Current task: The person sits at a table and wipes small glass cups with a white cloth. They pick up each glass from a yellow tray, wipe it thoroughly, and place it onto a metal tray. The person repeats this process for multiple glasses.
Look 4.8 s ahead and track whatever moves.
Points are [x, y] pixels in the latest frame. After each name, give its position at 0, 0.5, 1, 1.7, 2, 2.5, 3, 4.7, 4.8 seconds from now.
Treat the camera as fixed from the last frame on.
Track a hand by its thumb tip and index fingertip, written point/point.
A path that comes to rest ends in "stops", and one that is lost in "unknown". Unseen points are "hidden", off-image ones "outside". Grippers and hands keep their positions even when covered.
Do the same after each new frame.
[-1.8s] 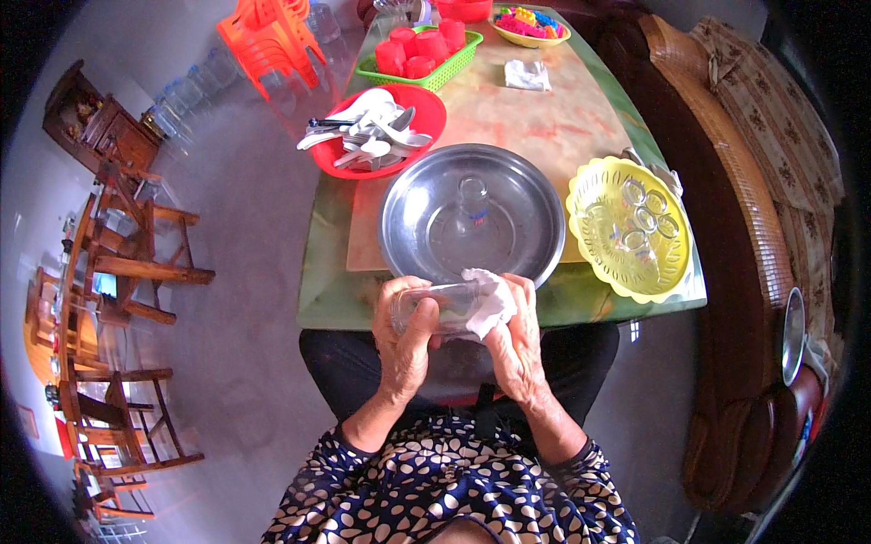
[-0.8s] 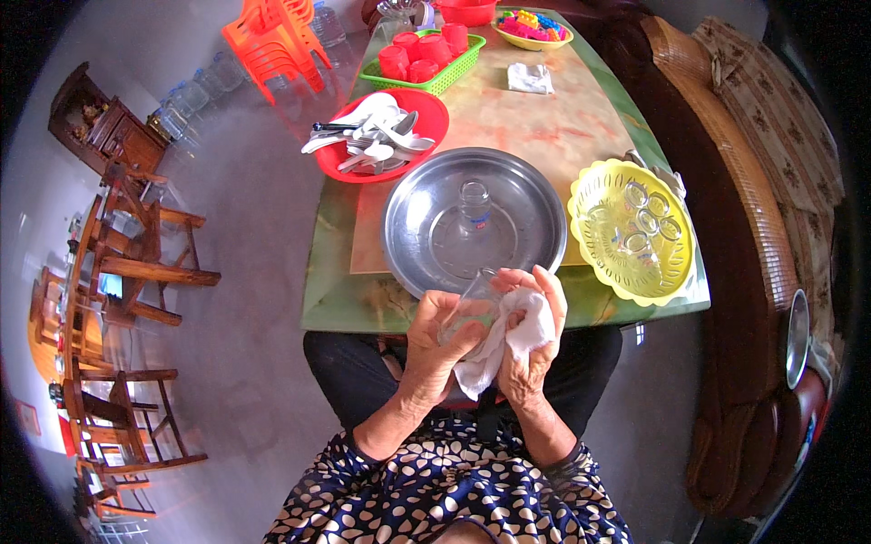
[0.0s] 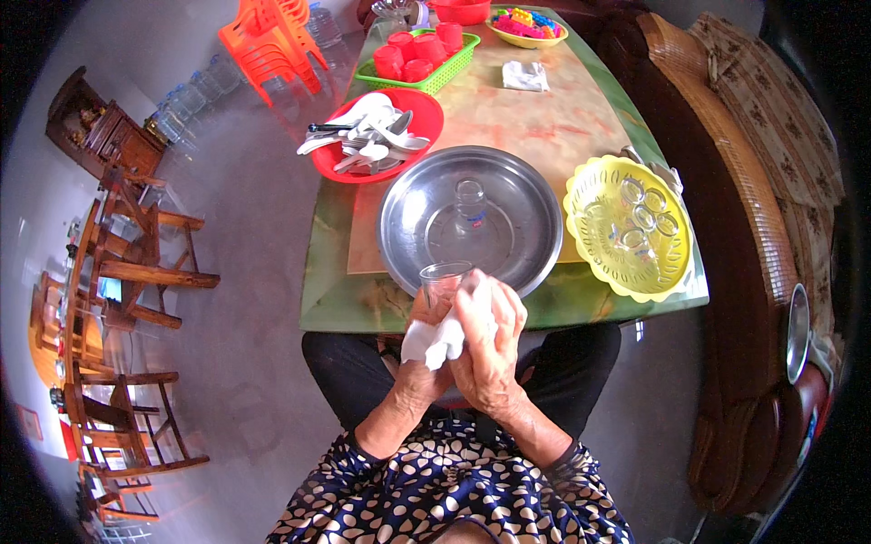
clear drinking glass: [446, 296] [441, 304] [455, 300] [508, 292] [481, 294] [485, 309] [476, 306] [483, 234] [483, 232]
white cloth: [444, 330] [466, 301] [474, 322] [532, 331] [565, 328] [509, 307] [497, 334] hidden hidden
left hand: [442, 303]/[456, 281] [411, 302]/[445, 279] [458, 314]/[458, 281] [526, 312]/[504, 265] [496, 318]/[486, 264] [487, 323]/[490, 281] [456, 315]/[488, 281] [498, 259]/[484, 223] [499, 258]/[485, 222]
right hand: [449, 338]/[456, 293] [476, 320]/[480, 283] [477, 336]/[492, 291] [533, 342]/[545, 303] [572, 336]/[581, 300] [511, 323]/[529, 278] [508, 344]/[494, 326] [538, 284]/[557, 248] [537, 284]/[556, 247]

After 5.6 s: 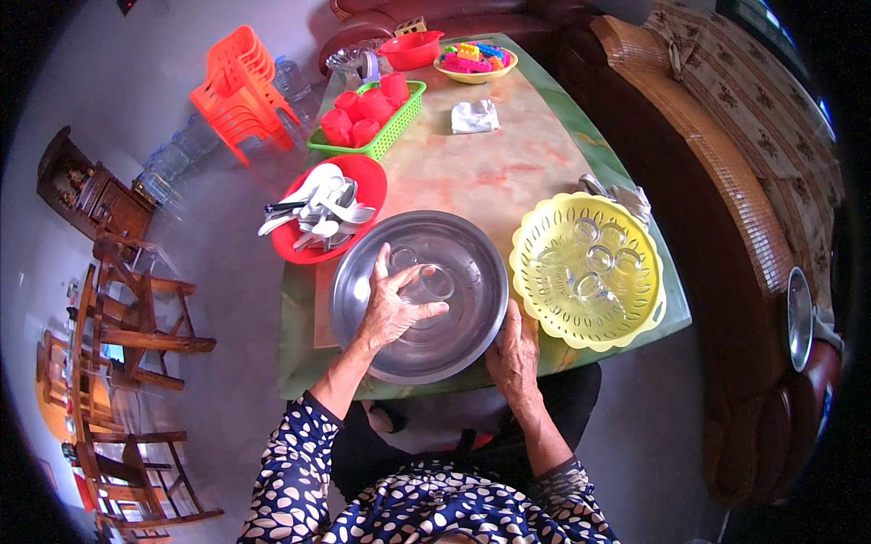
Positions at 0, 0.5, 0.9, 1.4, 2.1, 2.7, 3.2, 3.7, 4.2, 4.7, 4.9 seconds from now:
clear drinking glass: [429, 291] [371, 293] [385, 292] stops
white cloth: hidden [504, 338] [504, 341] [501, 344] hidden hidden hidden [503, 358] [433, 404] [437, 371] [416, 398]
clear drinking glass with logo: [584, 287] [584, 287] [584, 287] [584, 287] [568, 281] [574, 275] [505, 286] [416, 347] [420, 374] [421, 388] [408, 384]
left hand: [445, 310]/[430, 271] [376, 308]/[360, 276] [386, 309]/[374, 276] [398, 311]/[377, 268] [569, 308]/[589, 281] [577, 310]/[605, 286] [518, 312]/[505, 262] [380, 341]/[423, 321] [386, 385]/[426, 358] [394, 388]/[426, 369] [380, 384]/[415, 368]
right hand: [493, 337]/[511, 299] [495, 335]/[513, 300] [494, 339]/[511, 302] [496, 339]/[510, 304] [478, 332]/[496, 303] [475, 336]/[487, 309] [488, 332]/[503, 303] [510, 362]/[526, 333] [418, 417]/[435, 389] [436, 370]/[439, 344] [416, 404]/[414, 377]

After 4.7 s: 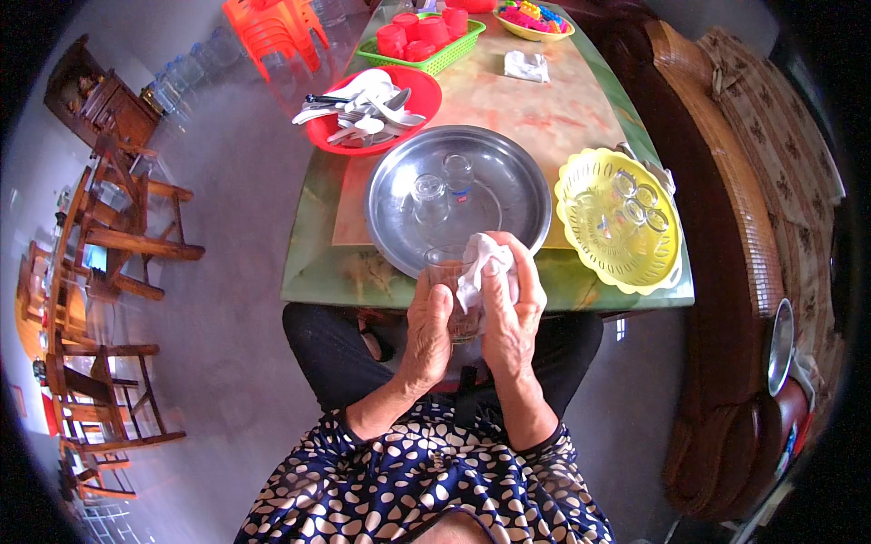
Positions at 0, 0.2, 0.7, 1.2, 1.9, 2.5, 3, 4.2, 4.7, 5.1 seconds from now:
white cloth: [485, 269] [458, 295] [454, 274] [425, 335] [446, 285] [447, 298] [492, 302] [472, 325] stops
clear drinking glass with logo: [455, 292] [441, 286] [435, 293] [410, 281] [430, 298] [426, 315] [429, 322] [434, 336] stops
left hand: [433, 283]/[462, 273] [417, 278]/[451, 271] [401, 279]/[445, 266] [368, 269]/[417, 248] [402, 291]/[424, 261] [391, 289]/[428, 274] [457, 355]/[428, 291] [449, 355]/[438, 309] [449, 359]/[445, 313] [447, 351]/[434, 308]
right hand: [486, 266]/[489, 242] [454, 304]/[464, 268] [456, 283]/[459, 245] [431, 344]/[422, 312] [452, 291]/[456, 258] [452, 299]/[458, 272] [477, 308]/[490, 283] [458, 328]/[474, 307] [456, 332]/[471, 310] [455, 330]/[464, 304]

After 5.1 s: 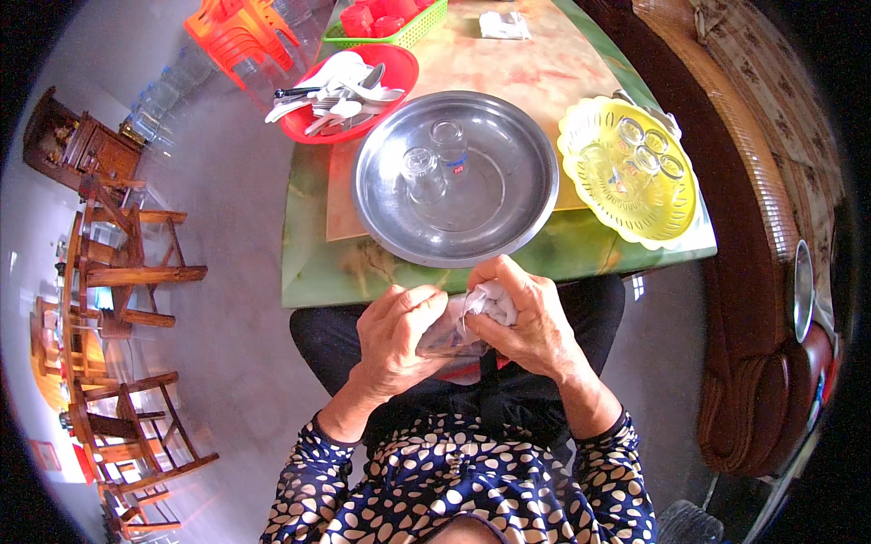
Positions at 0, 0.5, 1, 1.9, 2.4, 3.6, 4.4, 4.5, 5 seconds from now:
white cloth: [489, 305] [484, 311] [489, 314] [489, 320] [489, 311] [460, 300] [485, 293] [476, 274] [426, 331]
clear drinking glass with logo: [448, 328] [443, 329] [446, 319] [446, 317] [441, 319] [443, 331] [453, 333] [443, 309] [429, 290]
left hand: [467, 340]/[445, 296] [451, 364]/[456, 290] [466, 338]/[442, 284] [456, 333]/[436, 289] [465, 339]/[441, 288] [470, 338]/[444, 295] [475, 369]/[440, 287] [456, 348]/[426, 275] [400, 299]/[414, 258]
right hand: [472, 318]/[479, 286] [470, 321]/[472, 286] [477, 316]/[484, 292] [471, 322]/[477, 301] [487, 319]/[486, 289] [477, 320]/[463, 293] [498, 275]/[469, 270] [498, 266]/[468, 253] [428, 338]/[433, 313]

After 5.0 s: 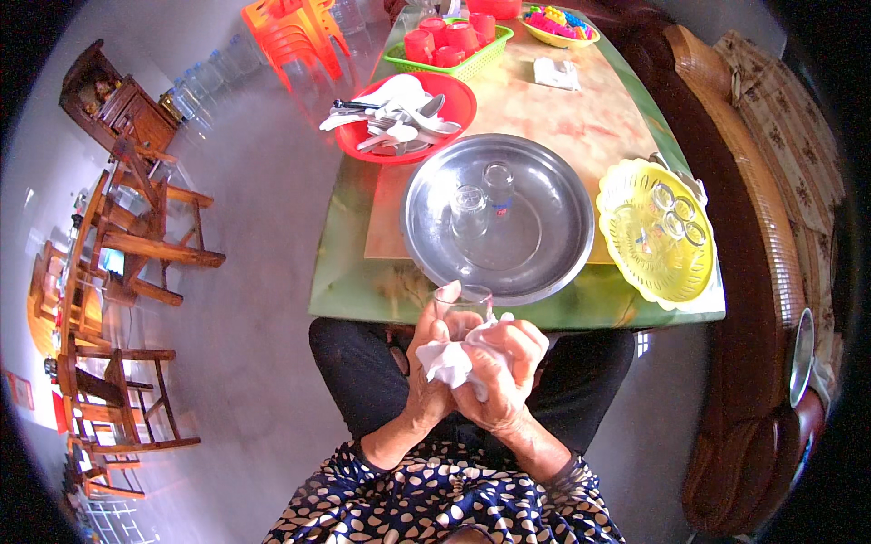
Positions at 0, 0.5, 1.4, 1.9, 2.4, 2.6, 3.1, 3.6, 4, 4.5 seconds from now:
white cloth: [457, 359] [472, 324] [467, 306] [452, 361] [450, 327] [447, 367] [450, 318] [480, 357] [449, 364] [478, 336]
clear drinking glass with logo: [464, 321] [454, 338] [445, 339] [435, 328] [438, 337] [434, 333] [433, 354] [428, 346] [438, 341] [434, 353]
left hand: [439, 326]/[452, 289] [411, 316]/[449, 290] [411, 322]/[445, 294] [395, 312]/[430, 288] [409, 315]/[434, 291] [397, 317]/[430, 293] [386, 323]/[433, 302] [382, 322]/[421, 296] [399, 325]/[445, 310] [392, 340]/[436, 304]
right hand: [456, 366]/[469, 344] [483, 340]/[481, 309] [475, 330]/[473, 298] [455, 371]/[446, 347] [456, 347]/[438, 322] [431, 387]/[417, 364] [448, 346]/[449, 301] [460, 383]/[490, 327] [428, 390]/[445, 346] [462, 365]/[485, 310]

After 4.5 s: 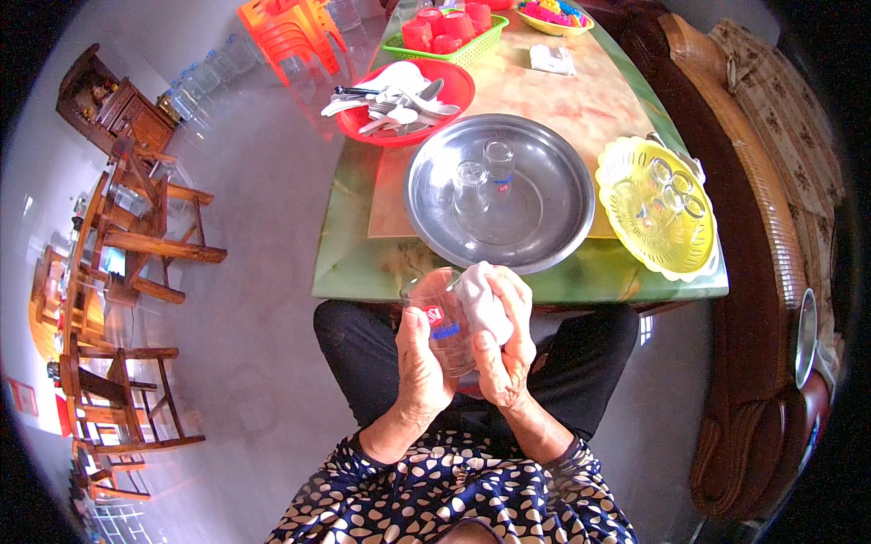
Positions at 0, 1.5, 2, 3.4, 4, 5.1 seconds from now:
white cloth: [485, 302] [486, 294] [465, 307] [466, 326] [491, 335] [464, 324]
left hand: [398, 309]/[440, 276] [403, 298]/[442, 275] [408, 311]/[441, 284] [375, 312]/[420, 269] [449, 335]/[454, 319] [467, 354]/[472, 326]
right hand: [469, 332]/[491, 276] [475, 324]/[483, 279] [454, 330]/[467, 283] [453, 348]/[464, 300] [467, 354]/[480, 312] [462, 361]/[455, 316]

